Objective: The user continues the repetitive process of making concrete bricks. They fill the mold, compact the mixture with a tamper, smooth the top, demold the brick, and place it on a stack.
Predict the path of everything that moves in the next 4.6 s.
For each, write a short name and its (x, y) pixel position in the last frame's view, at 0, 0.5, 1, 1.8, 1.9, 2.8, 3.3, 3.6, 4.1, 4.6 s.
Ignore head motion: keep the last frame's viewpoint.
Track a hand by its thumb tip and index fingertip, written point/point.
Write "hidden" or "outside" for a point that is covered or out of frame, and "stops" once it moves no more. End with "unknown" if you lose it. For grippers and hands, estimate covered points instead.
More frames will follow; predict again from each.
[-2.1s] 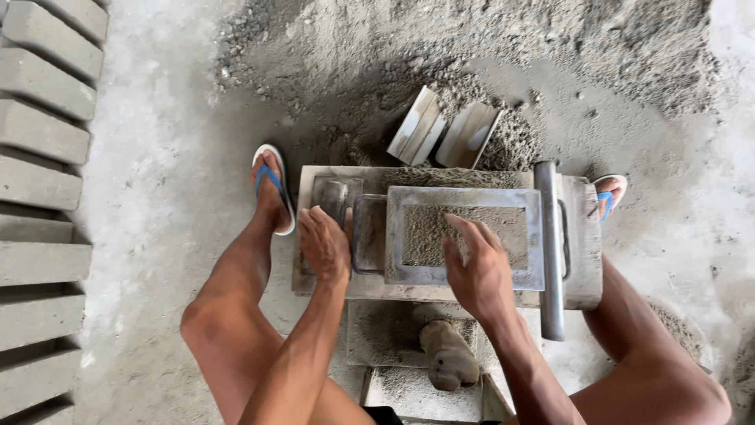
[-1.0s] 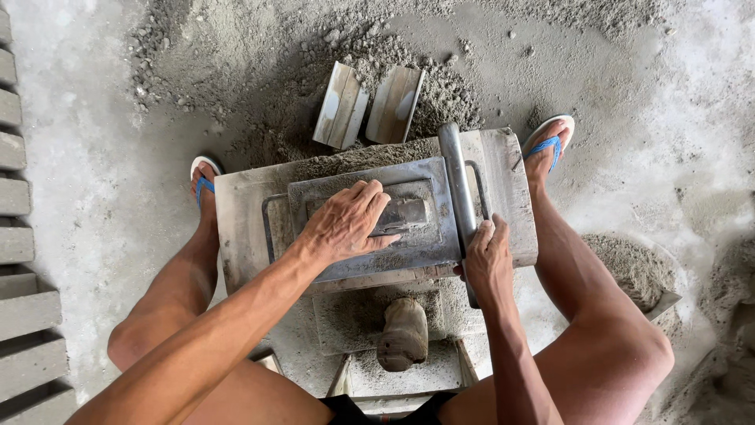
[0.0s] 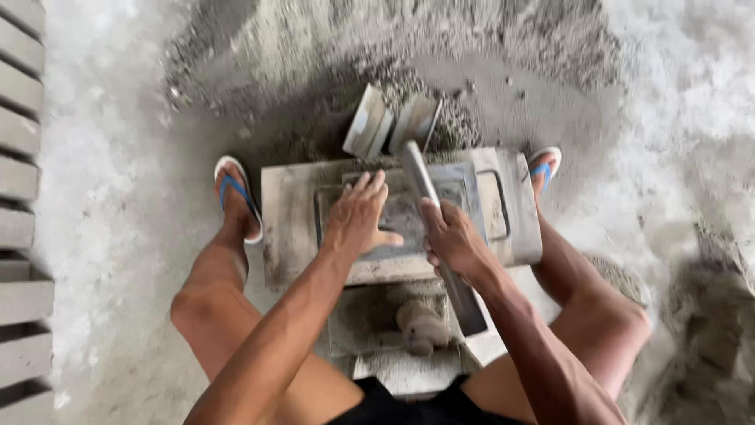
rectangular metal brick mold with handles: (407, 213) (407, 213) (407, 213) (407, 213) (407, 213) (407, 213) (417, 220) (415, 227) (415, 216) (427, 276)
metal press lid with grip: (401, 213) (400, 220) (407, 217) (416, 214) (409, 216) (406, 225) (419, 214) (419, 214) (416, 209) (427, 276)
steel pipe: (442, 236) (449, 210) (441, 235) (456, 247) (463, 220) (430, 259) (530, 218) (521, 203) (516, 208) (516, 208)
left hand: (406, 248)/(386, 194) (402, 253)/(386, 198) (403, 253)/(386, 197) (407, 248)/(389, 199) (404, 247)/(387, 198) (394, 257)/(378, 205) (335, 189)/(323, 192) (332, 189)/(327, 196) (327, 190)/(328, 205) (391, 197)/(369, 211)
right hand: (426, 202)/(423, 233) (435, 203)/(448, 219) (434, 238)/(434, 241) (442, 220)/(434, 247) (447, 212)/(451, 236) (426, 242)/(423, 262) (522, 212)/(532, 238) (513, 213)/(531, 218) (496, 169)/(490, 164) (522, 308)/(513, 308)

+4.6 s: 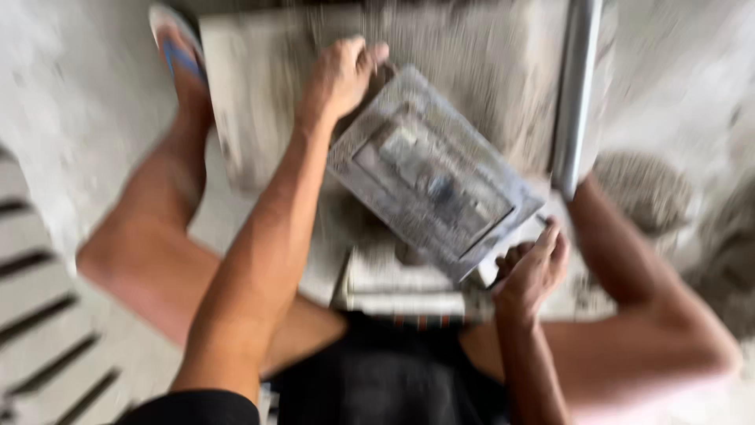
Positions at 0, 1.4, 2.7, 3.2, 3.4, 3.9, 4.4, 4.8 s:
rectangular metal brick mold with handles: (434, 175) (420, 200) stops
metal press lid with grip: (433, 181) (450, 252) (269, 98) stops
fresh concrete brick: hidden (435, 270) (435, 270) (444, 247) (445, 239) (323, 52) hidden hidden
left hand: (386, 56)/(354, 77) (488, 311)/(460, 264) (282, 106)/(226, 104) (374, 222)/(394, 230) (371, 210)/(391, 221) outside/(0, 35) unknown
right hand: (556, 232)/(544, 227) (552, 318)/(564, 271) (290, 91)/(267, 38) (522, 232)/(503, 254) (507, 236)/(506, 224) unknown

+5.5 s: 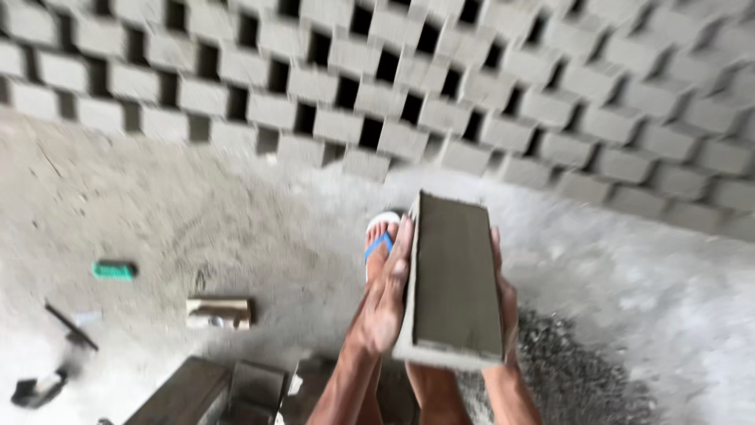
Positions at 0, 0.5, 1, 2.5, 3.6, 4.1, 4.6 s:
fresh concrete brick: (453, 281) (424, 193) (426, 188) hidden hidden hidden hidden
dark rectangular base plate: hidden hidden hidden (329, 299) outside outside outside
left hand: (399, 271)/(410, 231) (397, 188)/(401, 175) (400, 171)/(404, 182) outside/(186, 403) outside outside outside
right hand: (492, 269)/(492, 242) (449, 197)/(442, 182) (454, 194)/(446, 186) (374, 372)/(370, 329) outside outside outside

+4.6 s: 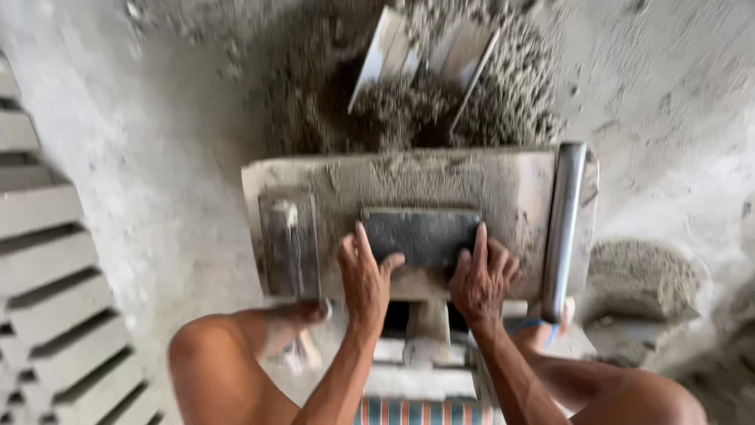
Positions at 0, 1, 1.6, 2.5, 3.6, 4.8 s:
rectangular metal brick mold with handles: (422, 323) (422, 323) (430, 315) (438, 229) stops
flat hand scraper board: (385, 57) (385, 57) (385, 57) (385, 57) (368, 27) (375, 108)
flat hand scraper board: (464, 61) (464, 61) (464, 61) (464, 61) (470, 16) (543, 82)
left hand: (406, 265)/(358, 232) (381, 341)/(384, 348) (358, 318)/(353, 315) (302, 204)/(305, 206) (367, 55)/(363, 59) (366, 160)/(360, 127)
right hand: (469, 259)/(484, 229) (475, 363)/(482, 342) (505, 320)/(509, 316) (569, 206)/(569, 199) (475, 18)/(479, 46) (539, 126)/(520, 123)

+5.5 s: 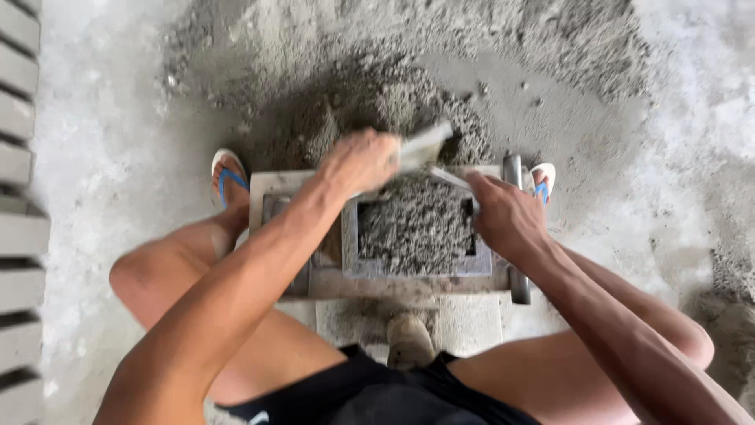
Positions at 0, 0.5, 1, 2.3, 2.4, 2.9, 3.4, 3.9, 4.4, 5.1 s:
flat hand scraper board: (410, 151) (379, 131) (326, 156) (421, 199) (402, 175) (375, 207) (406, 186) (326, 137) outside (201, 50)
flat hand scraper board: (458, 183) (438, 195) (404, 146) (427, 244) (443, 219) (447, 202) (426, 233) (531, 162) outside (264, 30)
left hand: (395, 176)/(392, 166) (364, 164)/(368, 160) (328, 183)/(321, 179) (379, 213)/(404, 203) (365, 198)/(393, 183) (387, 249)/(368, 223) (379, 205)/(415, 183) (313, 166)/(315, 173) (210, 21)/(206, 15) (212, 80)/(215, 82)
right hand: (483, 222)/(472, 197) (486, 206)/(472, 199) (409, 156)/(407, 156) (466, 238)/(458, 237) (483, 233)/(468, 229) (464, 256)/(458, 214) (460, 240)/(451, 237) (538, 186)/(543, 210) outside (300, 42)/(284, 30)

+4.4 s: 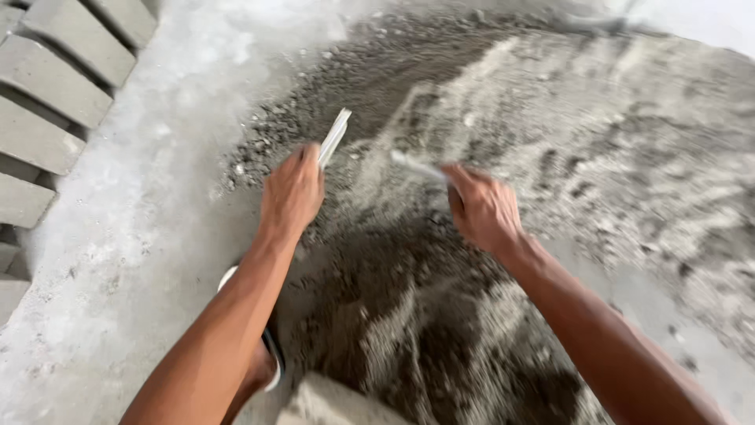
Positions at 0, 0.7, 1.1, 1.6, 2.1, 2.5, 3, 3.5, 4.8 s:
flat hand scraper board: (330, 142) (298, 183) (232, 184) (340, 191) (332, 209) (435, 205) (363, 203) (464, 224) (457, 298)
flat hand scraper board: (427, 171) (386, 185) (344, 164) (411, 193) (464, 193) (488, 216) (539, 209) (507, 227) (501, 279)
left hand: (319, 176)/(318, 167) (291, 208)/(294, 207) (236, 199)/(236, 200) (341, 214)/(340, 210) (330, 218)/(332, 218) (429, 223)/(422, 229) (358, 208)/(355, 207) (454, 245)/(447, 245) (449, 328)/(442, 328)
right hand: (454, 190)/(441, 176) (414, 200)/(400, 179) (359, 171)/(362, 171) (422, 212)/(420, 197) (456, 201)/(454, 191) (487, 230)/(481, 220) (553, 205)/(555, 199) (513, 255)/(508, 238) (525, 298)/(504, 286)

